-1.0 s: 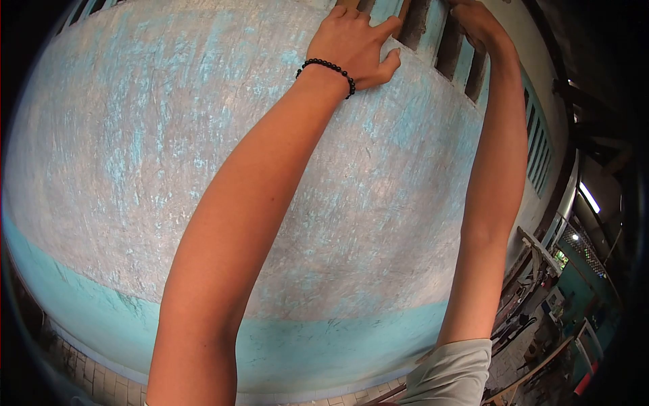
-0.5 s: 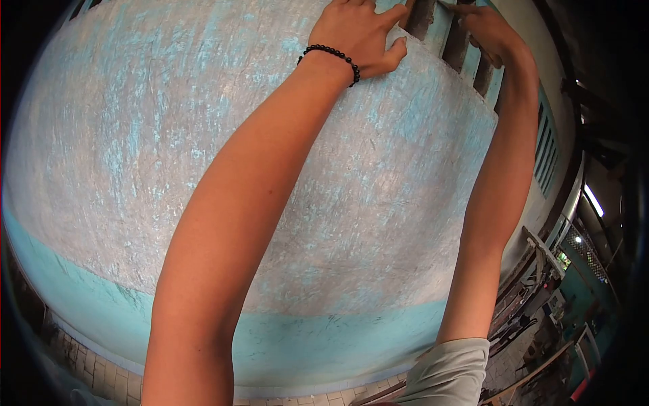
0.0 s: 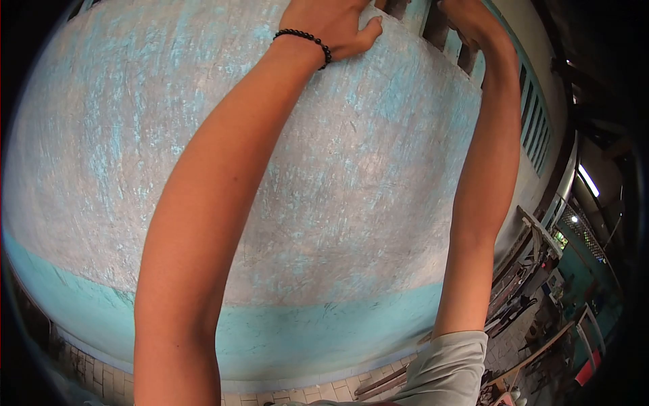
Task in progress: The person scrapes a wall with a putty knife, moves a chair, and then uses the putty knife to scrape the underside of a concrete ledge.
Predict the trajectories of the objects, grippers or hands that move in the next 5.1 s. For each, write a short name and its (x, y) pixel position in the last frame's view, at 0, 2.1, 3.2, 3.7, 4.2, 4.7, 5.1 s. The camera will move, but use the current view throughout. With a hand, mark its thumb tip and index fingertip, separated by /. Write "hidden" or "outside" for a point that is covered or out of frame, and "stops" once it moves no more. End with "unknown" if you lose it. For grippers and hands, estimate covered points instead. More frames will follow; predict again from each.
putty knife with yellow wooden handle: hidden hidden (327, 327) (328, 335) (382, 334) (427, 328) (445, 329)

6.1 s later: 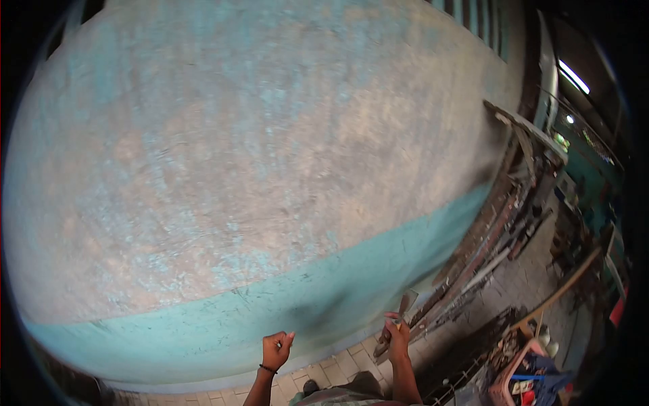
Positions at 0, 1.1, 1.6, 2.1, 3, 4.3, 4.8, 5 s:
putty knife with yellow wooden handle: (404, 311) (443, 14) (442, 11) (438, 8) outside outside hidden hidden
left hand: (292, 334)/(289, 342) (433, 20)/outside (419, 8)/outside (417, 4)/outside stops
right hand: (389, 317)/(388, 321) (452, 29)/(443, 9) (452, 27)/(442, 9) (450, 25)/(439, 8) (441, 8)/outside outside outside outside

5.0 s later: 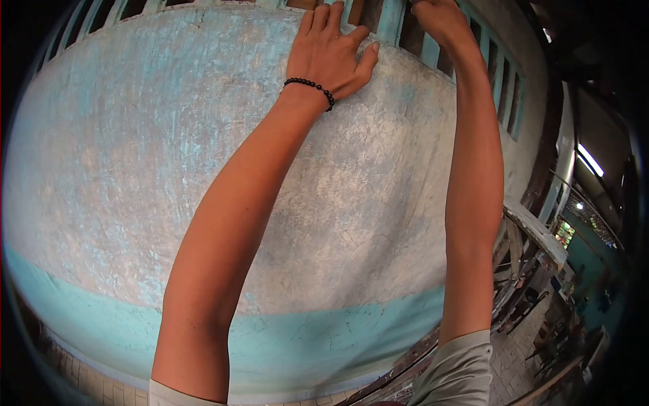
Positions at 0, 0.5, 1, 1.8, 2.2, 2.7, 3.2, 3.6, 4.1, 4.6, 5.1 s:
putty knife with yellow wooden handle: hidden hidden hidden hidden hidden (432, 184) (382, 335) (368, 303) (355, 334) (370, 341) (415, 290)
left hand: (373, 46)/(359, 24) (372, 45)/(357, 24) (377, 50)/(361, 26) (374, 51)/(365, 27) (370, 52)/(364, 27) (347, 191)/(353, 160) (289, 402)/(281, 402) (283, 379)/(278, 380) outside (344, 374)/(340, 382) (338, 308)/(336, 298)
right hand: (423, 7)/(416, 2) (414, 4)/outside outside/(427, 6) outside outside (420, 188)/(427, 164) (377, 349)/(388, 350) (359, 318)/(366, 322) (352, 346)/(360, 339) (377, 345)/(381, 338) (413, 282)/(407, 291)

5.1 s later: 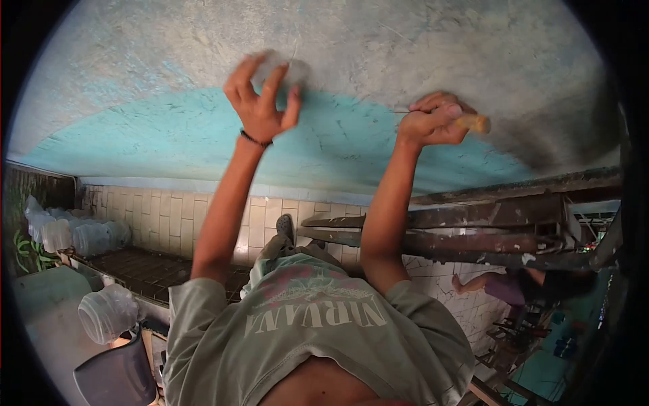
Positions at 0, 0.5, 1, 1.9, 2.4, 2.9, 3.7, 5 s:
putty knife with yellow wooden handle: (451, 120) (423, 119) (416, 121) (406, 120) (402, 125) (402, 134) (374, 212) (449, 297)
left hand: (296, 89)/(292, 68) (283, 88)/(291, 56) (284, 89)/(290, 58) (284, 88)/(291, 58) (285, 88)/(290, 58) (285, 88)/(290, 58) (307, 157)/(305, 136) (427, 287)/(425, 284)
right hand: (452, 100)/(437, 112) (435, 93)/(418, 112) (434, 97)/(413, 115) (430, 100)/(408, 116) (424, 103)/(404, 117) (420, 108)/(402, 120) (353, 197)/(365, 193) (450, 304)/(469, 301)

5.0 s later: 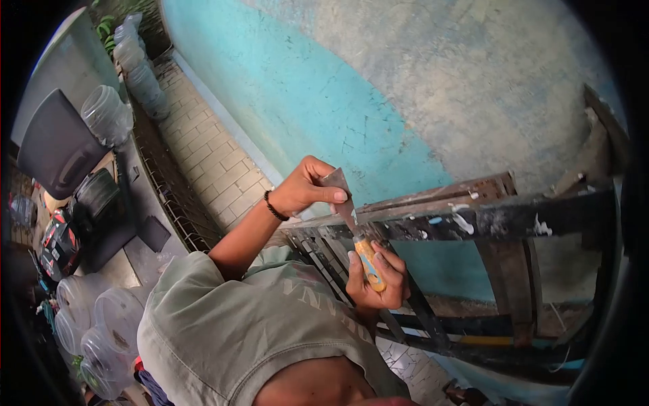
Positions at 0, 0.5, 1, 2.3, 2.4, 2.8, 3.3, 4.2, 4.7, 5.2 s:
putty knife with yellow wooden handle: (357, 233) (412, 261) (467, 352) (479, 360) (483, 360) (495, 354) (509, 352) (498, 355) (478, 363) (454, 379)
left hand: (343, 193)/(343, 200) (377, 185)/(369, 188) (422, 256)/(422, 220) (454, 306)/(455, 295) (459, 307)/(461, 296) (464, 293)/(465, 286) (459, 290)/(453, 291) (470, 386)/(467, 369) (450, 393)/(439, 379) (434, 405)/(428, 394)
right hand: (353, 251)/(376, 256) (408, 280)/(420, 270) (461, 351)/(479, 339) (486, 364)/(486, 355) (489, 369)/(480, 356) (497, 352)/(499, 343) (502, 359)/(494, 350) (490, 363)/(485, 358) (468, 374)/(466, 373) (448, 385)/(447, 382)

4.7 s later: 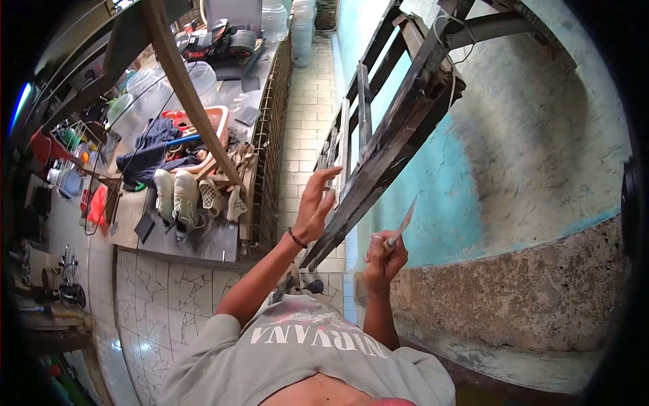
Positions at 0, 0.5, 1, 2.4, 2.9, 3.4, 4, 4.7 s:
putty knife with yellow wooden handle: (400, 229) (355, 262) (257, 335) (73, 303) (73, 363) (77, 384) hidden hidden
left hand: (333, 196)/(337, 170) (300, 247)/(310, 230) (215, 328)/(230, 315) (73, 324)/(80, 313) (70, 369)/(75, 360) (79, 394)/(82, 386) unknown
right hand: (376, 236)/(375, 242) (341, 258)/(343, 263) (244, 334)/(249, 334) (74, 311)/(76, 309) (73, 365)/(74, 364) (77, 386)/(79, 386) unknown

